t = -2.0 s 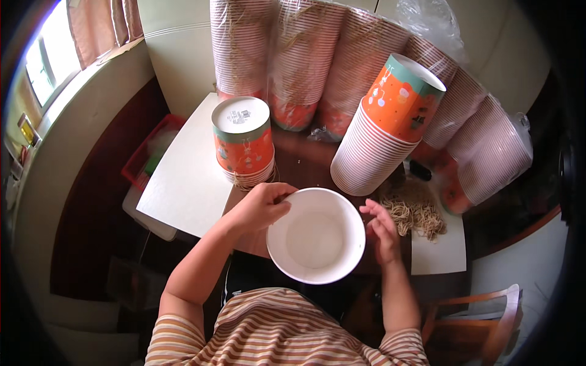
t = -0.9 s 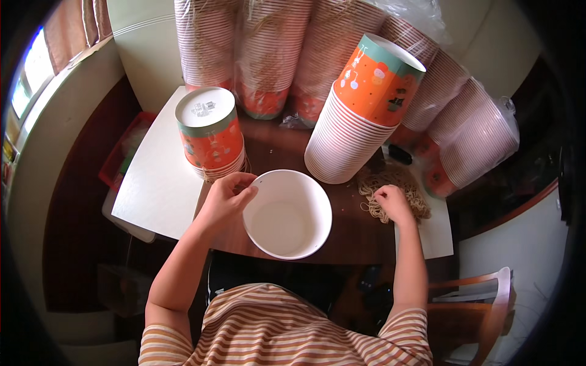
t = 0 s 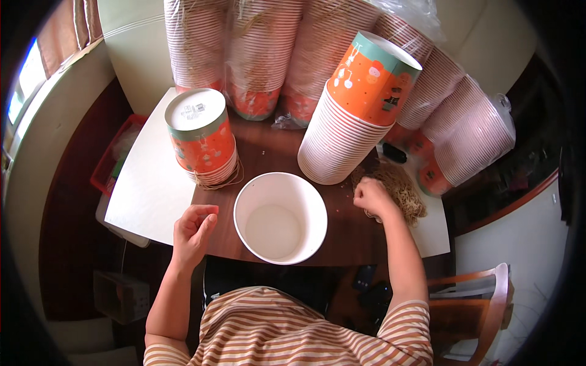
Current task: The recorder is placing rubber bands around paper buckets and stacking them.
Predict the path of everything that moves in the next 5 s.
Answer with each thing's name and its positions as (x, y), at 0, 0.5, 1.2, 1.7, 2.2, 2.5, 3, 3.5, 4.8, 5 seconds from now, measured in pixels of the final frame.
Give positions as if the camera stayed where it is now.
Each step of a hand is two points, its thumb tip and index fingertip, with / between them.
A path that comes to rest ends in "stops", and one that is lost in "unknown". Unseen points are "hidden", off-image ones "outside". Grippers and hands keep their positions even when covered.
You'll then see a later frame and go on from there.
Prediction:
piece of twine: hidden (373, 175) (370, 172) (362, 167) (327, 231) (308, 245) (285, 260) (291, 279) (301, 244) (298, 254)
left hand: (215, 215)/(216, 210) (244, 202)/(248, 192) (367, 181)/(360, 180) (334, 176)/(330, 179) (310, 215)/(309, 221) (302, 244)/(299, 248) (275, 260)/(284, 265) (281, 285)/(281, 281) (294, 254)/(295, 241) (286, 261)/(290, 254)
right hand: (357, 199)/(360, 197) (373, 174)/(375, 174) (378, 170)/(373, 168) (401, 164)/(398, 166) (355, 218)/(358, 180) (301, 256)/(297, 226) (294, 258)/(294, 253) (297, 278)/(296, 272) (308, 247)/(306, 234) (308, 255)/(305, 244)

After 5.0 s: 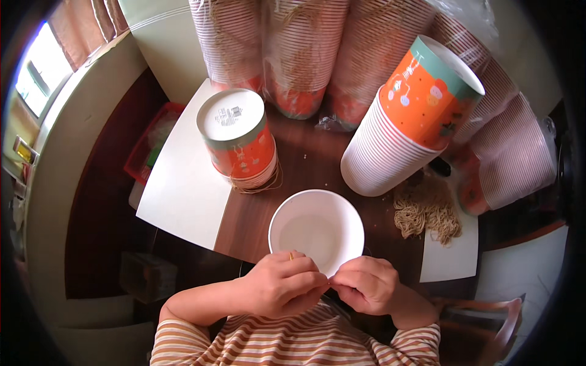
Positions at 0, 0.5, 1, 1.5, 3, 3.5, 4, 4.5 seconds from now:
orange paper bucket with white interior: (316, 231) (325, 231) (329, 233) (327, 244) (333, 244) (331, 243) (341, 241) (344, 230)
piece of twine: (329, 283) (370, 250) (384, 284) (323, 233) (353, 226) (309, 253) (294, 269) (301, 271)
left hand: (315, 287)/(320, 283) (285, 215)/(288, 201) (287, 223)/(288, 211) (281, 221)/(290, 218) (283, 230)/(289, 223) (270, 250)/(274, 255) (285, 279)/(288, 283) (289, 286)/(292, 280)
right hand: (338, 283)/(337, 276) (371, 250)/(372, 250) (387, 264)/(389, 263) (322, 233)/(323, 230) (298, 225)/(301, 224) (355, 287)/(354, 278) (291, 290)/(290, 283) (297, 281)/(302, 279)

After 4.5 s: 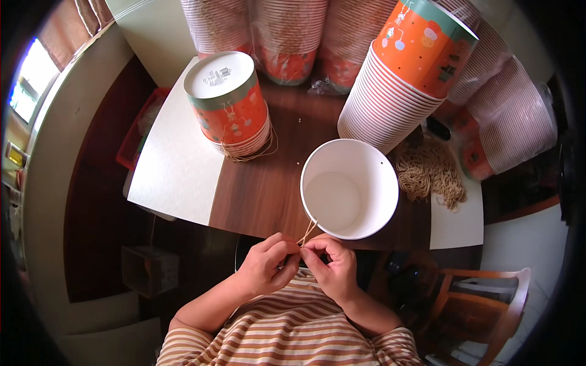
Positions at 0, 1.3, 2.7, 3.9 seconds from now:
orange paper bucket with white interior: (349, 188) (336, 180) (328, 175) (328, 175)
left hand: (292, 257)/(296, 250) (303, 243)/(304, 235) (296, 242)/(294, 235) (291, 243)/(290, 237)
right hand: (302, 250)/(307, 247) (320, 240)/(323, 237) (311, 235)/(305, 232) (305, 233)/(300, 229)

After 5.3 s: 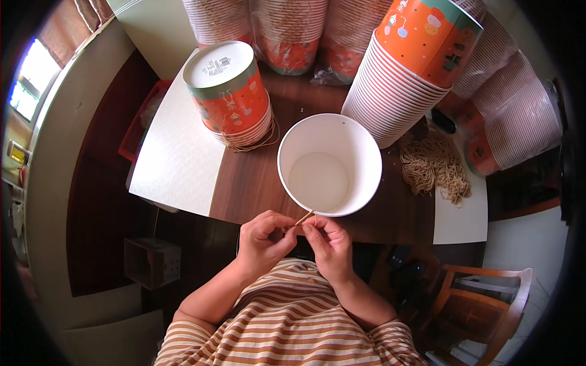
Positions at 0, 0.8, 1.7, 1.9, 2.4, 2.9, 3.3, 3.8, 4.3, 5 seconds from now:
piece of twine: (302, 221) (301, 221) (300, 222) (300, 222) (301, 223) (306, 228) (306, 225) (303, 234) (306, 233) (310, 237)
left hand: (294, 229)/(293, 224) (299, 233)/(297, 223) (290, 234)/(291, 226) (290, 230)/(292, 229) (289, 233)/(288, 234) (293, 244)/(297, 243) (294, 244)/(297, 243) (297, 249)/(297, 251) (298, 252)/(298, 253) (304, 256)/(303, 255)
right hand: (306, 226)/(303, 226) (305, 230)/(304, 227) (309, 226)/(309, 225) (308, 226)/(307, 225) (307, 224)/(308, 224) (307, 231)/(305, 231) (300, 236)/(298, 236) (309, 223)/(306, 220) (314, 214)/(310, 210) (320, 210)/(313, 207)

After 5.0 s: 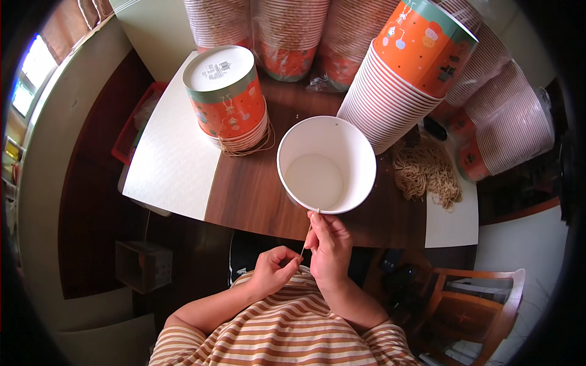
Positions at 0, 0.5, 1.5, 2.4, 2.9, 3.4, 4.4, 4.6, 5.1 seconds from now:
orange paper bucket with white interior: (326, 166) (326, 166) (326, 166) (326, 166) (345, 156) stops
piece of twine: (306, 241) (306, 242) (307, 244) (309, 243) (316, 235) (329, 247) (333, 238) stops
left hand: (299, 260)/(298, 259) (299, 261)/(298, 261) (302, 263)/(301, 263) (303, 265)/(303, 265) (275, 278)/(279, 280) (282, 242)/(300, 269) (286, 255)/(294, 270) (291, 262)/(296, 272) (294, 269)/(294, 272)
right hand: (316, 215)/(310, 212) (318, 213)/(310, 210) (318, 213)/(312, 212) (318, 212)/(313, 211) (346, 250)/(360, 236) (318, 255)/(323, 254) (304, 263)/(305, 258) (307, 264)/(309, 260) (299, 278)/(295, 254)

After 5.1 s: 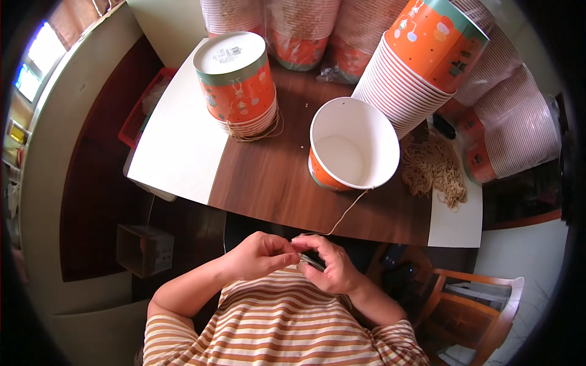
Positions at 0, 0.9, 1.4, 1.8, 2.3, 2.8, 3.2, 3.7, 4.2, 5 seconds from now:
orange paper bucket with white interior: (353, 145) (353, 145) (353, 145) (353, 145) (353, 145) (353, 145) (349, 146) (344, 176) stops
piece of twine: (333, 229) (336, 225) (337, 229) (336, 229) (338, 226) (339, 224) (349, 216) (358, 199) (313, 163) (371, 201)
left hand: (295, 258)/(295, 261) (299, 259)/(300, 256) (298, 265)/(299, 262) (299, 266)/(300, 262) (297, 269)/(298, 265) (313, 208)/(310, 202) (330, 109)/(330, 99) (299, 164)/(299, 154) (284, 161)/(290, 160) (280, 171)/(284, 165)
right hand: (300, 267)/(298, 242) (309, 257)/(314, 252) (311, 263)/(314, 259) (308, 263)/(312, 257) (308, 268)/(311, 260) (322, 256)/(325, 251) (340, 241)/(342, 238) (359, 201)/(360, 198) (320, 164)/(322, 163) (373, 204)/(370, 203)

